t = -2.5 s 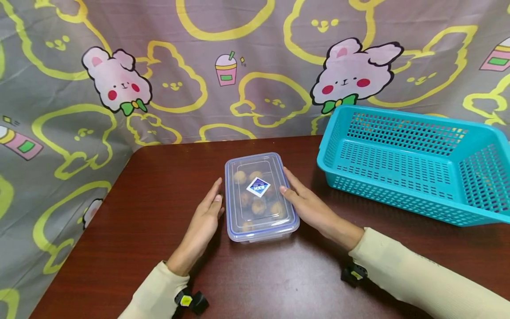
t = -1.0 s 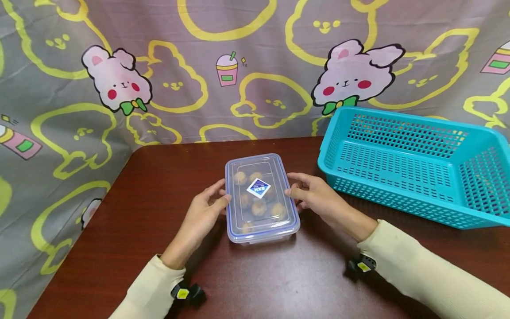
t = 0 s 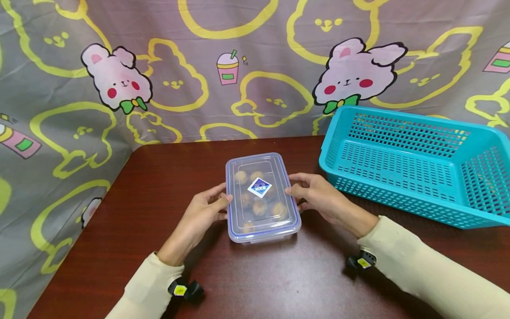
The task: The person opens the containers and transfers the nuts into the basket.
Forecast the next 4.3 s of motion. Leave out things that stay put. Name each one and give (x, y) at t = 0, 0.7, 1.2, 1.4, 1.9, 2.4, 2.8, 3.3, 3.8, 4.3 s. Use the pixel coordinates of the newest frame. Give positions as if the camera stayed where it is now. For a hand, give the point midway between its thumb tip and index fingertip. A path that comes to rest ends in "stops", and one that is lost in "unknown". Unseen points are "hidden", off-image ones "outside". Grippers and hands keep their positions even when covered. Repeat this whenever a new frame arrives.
clear plastic lid with blue seal and diamond label: (261, 195) (261, 194) (261, 192) (261, 190) (259, 180) (258, 169) (259, 164) (264, 166) (261, 178) (254, 183)
left hand: (230, 190) (230, 189) (230, 187) (229, 186) (224, 177) (226, 178) (226, 175) (220, 178) (220, 179) (214, 180)
right hand: (285, 184) (285, 182) (285, 181) (285, 179) (285, 174) (290, 166) (295, 164) (292, 163) (292, 169) (284, 175)

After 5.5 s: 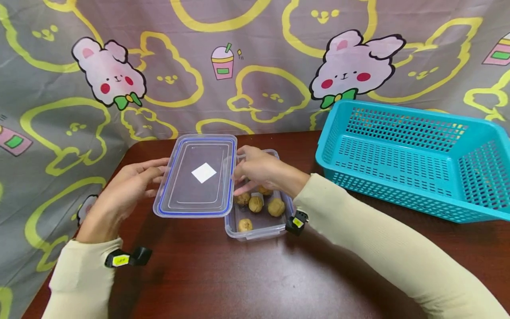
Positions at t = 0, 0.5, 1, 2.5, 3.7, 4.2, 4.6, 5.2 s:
clear plastic lid with blue seal and diamond label: (198, 175) (181, 176) (173, 178) (174, 189) stops
left hand: (170, 161) (151, 165) (141, 168) (143, 178) (146, 172) (183, 170) (208, 183) (230, 200)
right hand: (233, 164) (210, 169) (196, 173) (193, 177) (192, 175) (212, 171) (233, 178) (247, 192)

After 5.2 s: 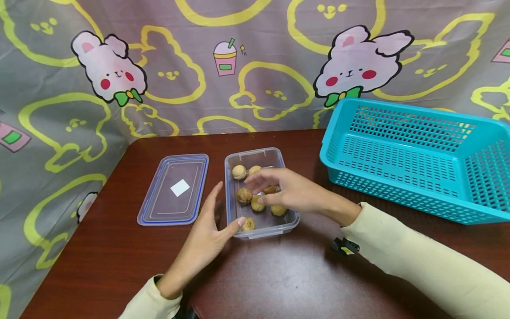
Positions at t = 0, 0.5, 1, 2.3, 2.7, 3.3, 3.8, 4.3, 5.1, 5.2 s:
light brown walnut: (248, 224) (248, 224) (248, 224) (243, 225) (241, 224) (241, 222) (252, 198) (292, 143) (350, 110) (352, 113)
left hand: (232, 199) (242, 203) stops
right hand: (250, 192) (249, 207) (246, 215) (243, 223) (243, 224) (238, 224) (250, 199) (288, 143) (349, 106) (351, 109)

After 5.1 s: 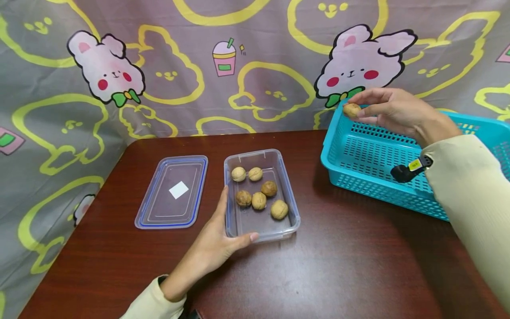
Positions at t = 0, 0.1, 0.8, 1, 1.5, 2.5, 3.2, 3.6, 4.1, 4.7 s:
light brown walnut: (352, 111) (354, 113) (355, 138) (355, 142) (353, 147) stops
right hand: (351, 106) (353, 109) (352, 136) (353, 141) (351, 148) (354, 141) (346, 117) (340, 113) (310, 136) (267, 168)

